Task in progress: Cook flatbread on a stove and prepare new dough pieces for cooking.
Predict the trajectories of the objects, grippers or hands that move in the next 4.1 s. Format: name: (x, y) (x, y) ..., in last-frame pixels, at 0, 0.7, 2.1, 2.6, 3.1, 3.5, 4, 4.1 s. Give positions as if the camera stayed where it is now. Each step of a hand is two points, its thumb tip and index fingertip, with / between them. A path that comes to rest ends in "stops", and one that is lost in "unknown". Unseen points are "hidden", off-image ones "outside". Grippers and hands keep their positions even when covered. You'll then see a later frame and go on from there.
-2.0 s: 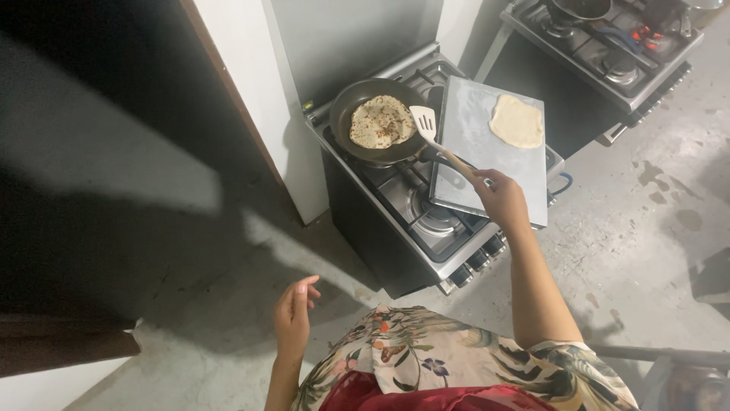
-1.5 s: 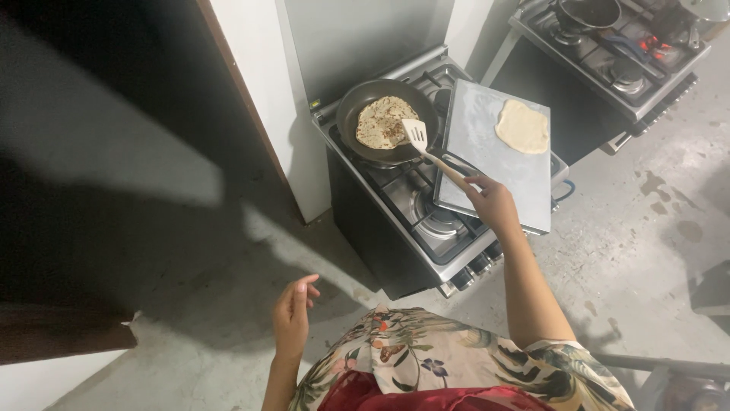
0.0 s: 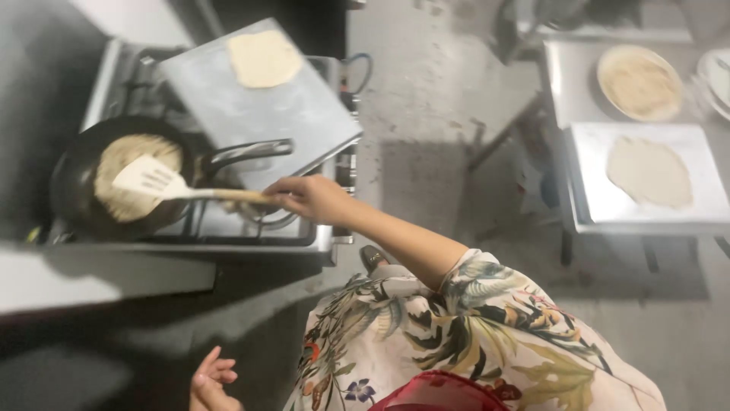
white slotted spatula with wooden handle: (205, 194) (270, 157) (243, 176) (235, 195) (179, 201) (168, 205) stops
browned flatbread: (137, 177) (137, 177) (137, 177) (137, 177) (137, 177) (113, 220) (138, 209) (143, 210)
left hand: (197, 374)/(219, 353) (202, 337)/(223, 320) (233, 361)/(243, 341) (233, 361)/(246, 340) (202, 386)/(214, 363) (195, 385)/(204, 366) (207, 373)/(222, 351) (206, 374)/(221, 352)
right hand: (276, 203)/(268, 192) (336, 180)/(325, 169) (302, 180)/(293, 176) (288, 190)/(278, 184) (208, 186)/(205, 176) (188, 195)/(189, 183) (182, 197)/(188, 187) (177, 197)/(187, 190)

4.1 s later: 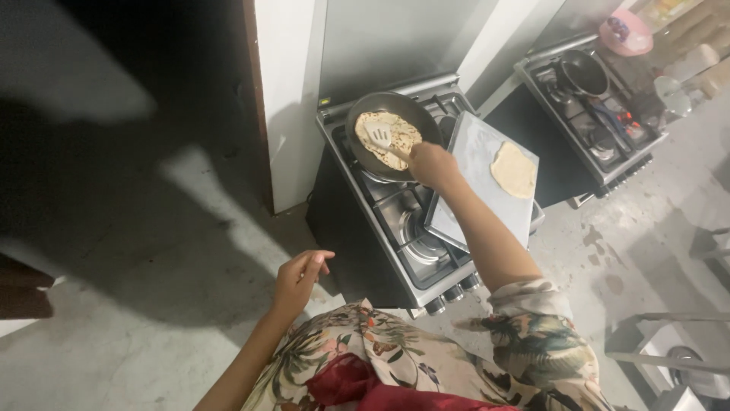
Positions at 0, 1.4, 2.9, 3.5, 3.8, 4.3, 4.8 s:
white slotted spatula with wooden handle: (396, 152) (433, 173) (446, 137) (430, 131) (415, 149) (397, 141) (397, 143)
browned flatbread: (388, 139) (381, 141) (392, 113) (378, 142) stops
left hand: (319, 256)/(332, 255) (298, 259)/(319, 262) (347, 292)/(350, 276) stops
right hand: (409, 155)/(414, 158) (443, 168)/(451, 163) (489, 146)/(481, 140) (470, 152)/(467, 142) (440, 159)/(441, 152) (418, 144)/(412, 137) (417, 149)/(413, 141)

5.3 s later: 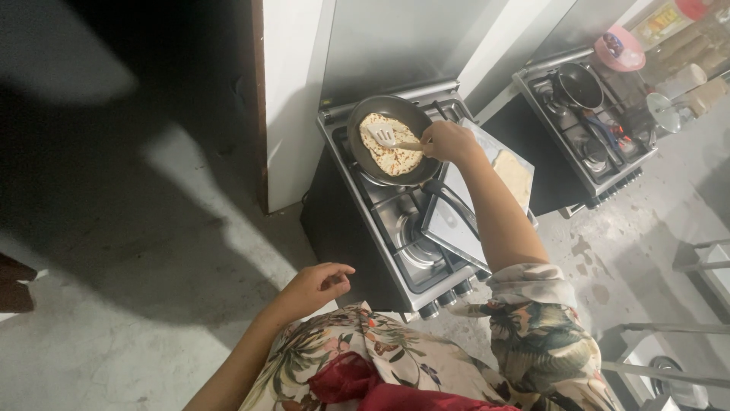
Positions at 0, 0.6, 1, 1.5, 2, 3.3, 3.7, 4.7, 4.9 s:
white slotted spatula with wooden handle: (406, 145) (409, 141) (408, 141) (412, 142) (418, 149) (423, 174) (423, 174) (423, 178) (429, 179)
right hand: (429, 153)/(423, 144) (426, 143)/(424, 139) (429, 148)/(423, 139) (435, 150)/(430, 143) (437, 154)/(435, 148) (437, 192)/(438, 189) (435, 192)/(436, 191) (434, 197)/(436, 193) (440, 198)/(442, 196)

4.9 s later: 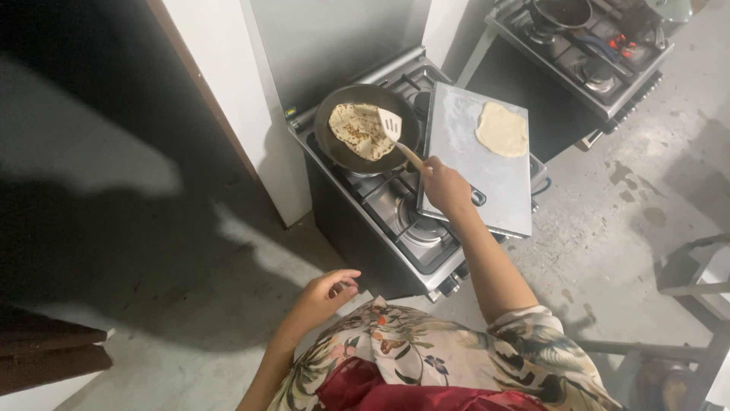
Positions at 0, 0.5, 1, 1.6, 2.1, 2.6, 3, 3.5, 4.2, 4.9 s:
white slotted spatula with wooden handle: (408, 154) (403, 161) (395, 164) (395, 155) (398, 155) (393, 154) (394, 145) (391, 157) (392, 159) (378, 157)
right hand: (424, 171)/(427, 167) (416, 171)/(418, 172) (412, 180)/(414, 175) (414, 167)/(415, 163) (430, 171)/(423, 160) (422, 167)/(413, 159) (427, 170)/(414, 151) (424, 178)/(410, 161) (425, 175)/(407, 160) (407, 176)/(396, 162)

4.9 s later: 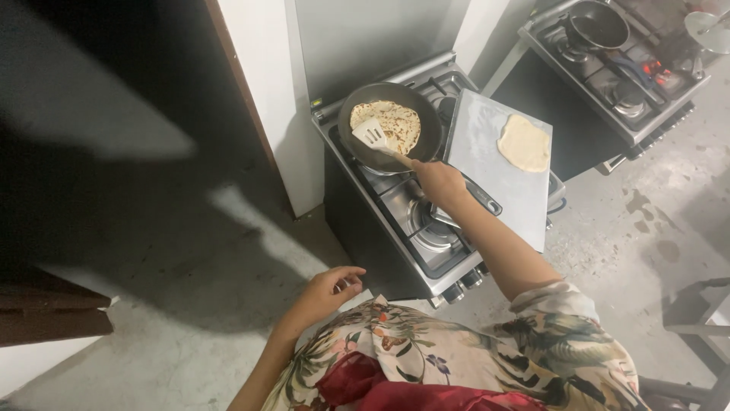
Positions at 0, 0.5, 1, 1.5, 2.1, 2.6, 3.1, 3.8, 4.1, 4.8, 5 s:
white slotted spatula with wooden handle: (398, 156) (397, 159) (399, 159) (402, 157) (405, 150) (411, 147) (406, 148) (409, 129) (407, 139) (408, 145) (420, 147)
right hand: (425, 178)/(416, 164) (422, 174)/(416, 165) (422, 174)/(418, 165) (424, 168)/(418, 160) (428, 162)/(419, 154) (434, 155)/(430, 147) (428, 153)/(424, 148) (432, 136)/(427, 131) (428, 144)/(424, 139) (429, 152)/(425, 148) (441, 157)/(437, 150)

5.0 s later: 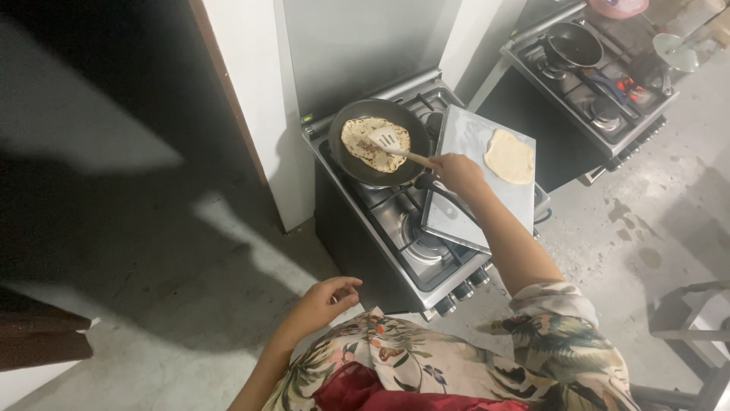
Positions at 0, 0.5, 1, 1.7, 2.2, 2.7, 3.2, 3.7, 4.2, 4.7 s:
white slotted spatula with wooden handle: (413, 156) (412, 159) (420, 144) (424, 168) (427, 127) (439, 129) (424, 169) (412, 163) (412, 169) (452, 147)
browned flatbread: (375, 144) (375, 144) (375, 144) (381, 140) (381, 117) (390, 124) (379, 141) (377, 129) (365, 123) (385, 145)
right hand: (434, 166)/(429, 160) (431, 167)/(429, 163) (451, 152)/(447, 151) (437, 165)/(447, 165) (445, 125)/(455, 123) (464, 124)/(468, 124) (442, 167)/(447, 165) (428, 179)/(429, 173) (440, 194)/(438, 183) (478, 176)/(470, 173)

